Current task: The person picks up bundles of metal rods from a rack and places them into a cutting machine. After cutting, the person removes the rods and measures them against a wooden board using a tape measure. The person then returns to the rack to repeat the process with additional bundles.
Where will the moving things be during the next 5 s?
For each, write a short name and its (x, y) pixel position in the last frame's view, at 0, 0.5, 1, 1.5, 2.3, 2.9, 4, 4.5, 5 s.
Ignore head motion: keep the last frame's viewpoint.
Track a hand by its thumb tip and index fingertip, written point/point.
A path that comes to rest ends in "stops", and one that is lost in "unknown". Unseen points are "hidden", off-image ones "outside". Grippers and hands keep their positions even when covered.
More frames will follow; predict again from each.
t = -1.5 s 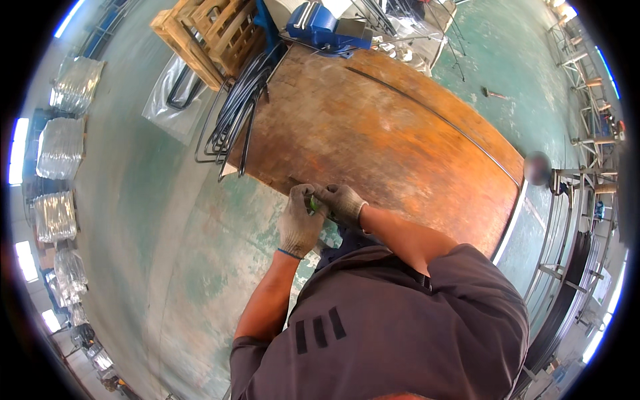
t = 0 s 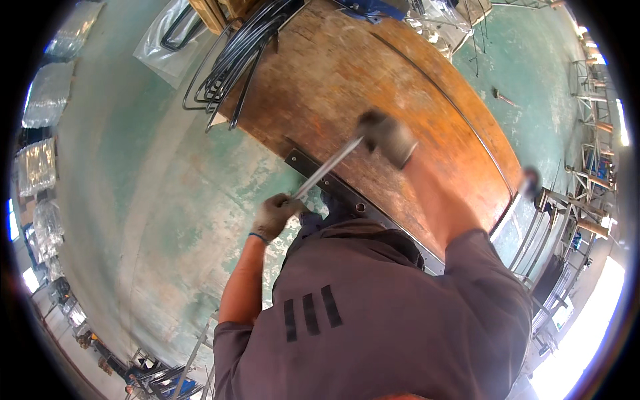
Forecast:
green tape measure: (291, 203) (253, 211) (258, 192) (259, 189) (277, 205) (360, 282) (439, 316) (473, 300) (482, 282)
U-shaped bent metal rod: (463, 118) (465, 123) (464, 119) (463, 116) (469, 122) (469, 122) (472, 215) (487, 231) (502, 243)
left hand: (297, 202)/(294, 209) (262, 205)/(260, 217) (267, 186)/(265, 197) (265, 183)/(262, 194) (285, 201)/(284, 209) (359, 264)/(362, 267) (433, 307)/(436, 306) (462, 295)/(465, 292) (478, 276)/(479, 274)
right hand: (360, 129)/(361, 130) (396, 81)/(415, 63) unknown

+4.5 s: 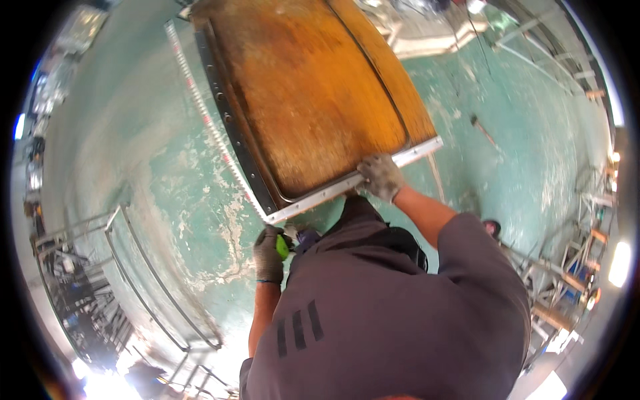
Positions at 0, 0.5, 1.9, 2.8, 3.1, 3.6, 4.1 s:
green tape measure: (280, 245) (302, 220) (316, 271) (321, 266) (322, 262) (327, 271) (328, 273)
U-shaped bent metal rod: (352, 174) (352, 173) (344, 176) (338, 183) stops
left hand: (268, 226)/(281, 233) (303, 213)/(312, 221) (312, 260)/(318, 265) (318, 260)/(324, 264) (320, 257)/(328, 262) stops
right hand: (360, 186)/(364, 172) (288, 189)/(295, 193) (333, 193)/(333, 183) (335, 192)/(330, 180) stops

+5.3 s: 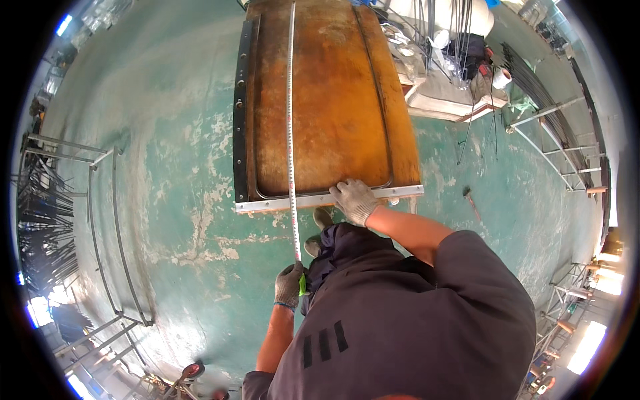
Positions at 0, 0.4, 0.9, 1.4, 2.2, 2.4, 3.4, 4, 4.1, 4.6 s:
green tape measure: (301, 281) (335, 286) (387, 266) (385, 269) (389, 273) (390, 268) (393, 267) (395, 274) stops
U-shaped bent metal rod: (326, 192) (339, 190) (329, 191) (324, 194) (322, 193) (317, 192) (345, 191) stops
left hand: (298, 261)/(305, 271) (333, 266)/(338, 272) (387, 255)/(385, 260) (385, 256)/(389, 262) (390, 257)/(389, 266) (390, 255)/(392, 263) stops
right hand: (337, 202)/(337, 192) (353, 191)/(348, 180) (338, 202)/(331, 196) (333, 205)/(328, 203) (327, 205)/(326, 207) (321, 203)/(319, 204) (335, 201)/(327, 194) stops

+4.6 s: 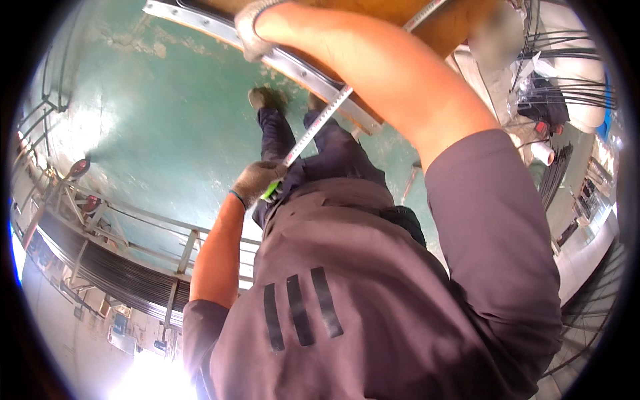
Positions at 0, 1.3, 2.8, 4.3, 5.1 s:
green tape measure: (271, 186) (342, 19) hidden hidden hidden
U-shaped bent metal rod: (290, 51) (275, 44) hidden hidden hidden
left hand: (287, 166)/(285, 177) outside/(331, 2) (102, 152)/(106, 146) (41, 174)/(42, 172) (32, 190)/(33, 188)
right hand: (258, 55)/(262, 43) (326, 90)/(332, 78) unknown

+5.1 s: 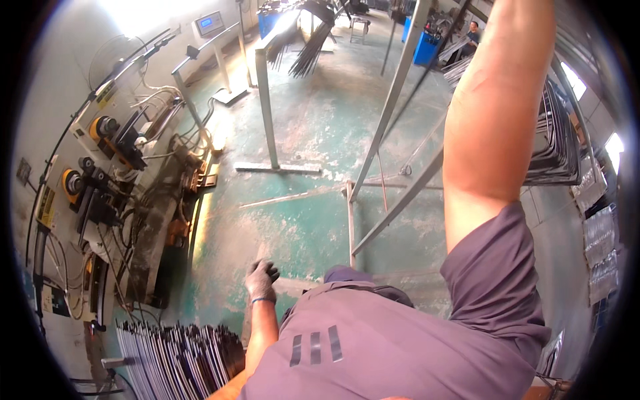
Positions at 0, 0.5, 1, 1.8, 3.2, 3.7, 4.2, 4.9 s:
bundle of straight metal rods: hidden hidden hidden hidden outside (162, 305) (109, 226) (96, 195)
left hand: (263, 261)/(265, 259) (265, 234)/(267, 233) (238, 239)/(240, 241) (180, 342)/(180, 341) (181, 367)/(180, 357) (159, 357)/(159, 350) (84, 256)/(86, 257) (84, 222)/(84, 220)

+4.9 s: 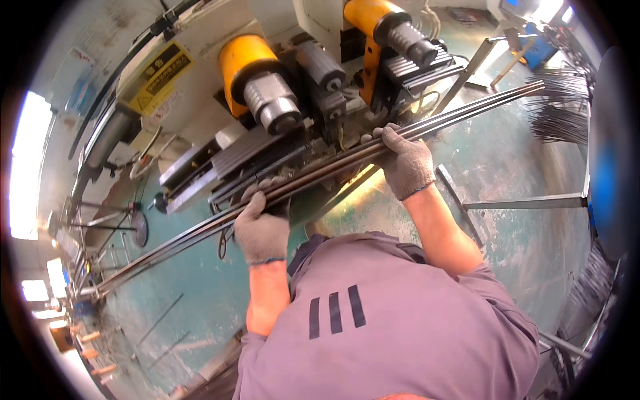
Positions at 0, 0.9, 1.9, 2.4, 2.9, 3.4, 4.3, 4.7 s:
bundle of straight metal rods: (320, 172) (284, 131) (269, 144) (273, 148) (223, 183) (216, 191) (209, 193) (227, 185)
left hand: (254, 194)/(255, 186) (169, 201)/(179, 193) (170, 199)/(175, 191) (178, 202)/(194, 189) (136, 257)/(139, 242) (117, 273)/(120, 267) (120, 263)/(119, 258) (127, 257)/(129, 254)
right hand: (389, 129)/(386, 127) (374, 69)/(377, 73) (364, 79)/(364, 81) (393, 75)/(388, 72) (415, 140)/(417, 133) (397, 213)/(400, 205) (366, 175)/(366, 185) (377, 184)/(375, 191)

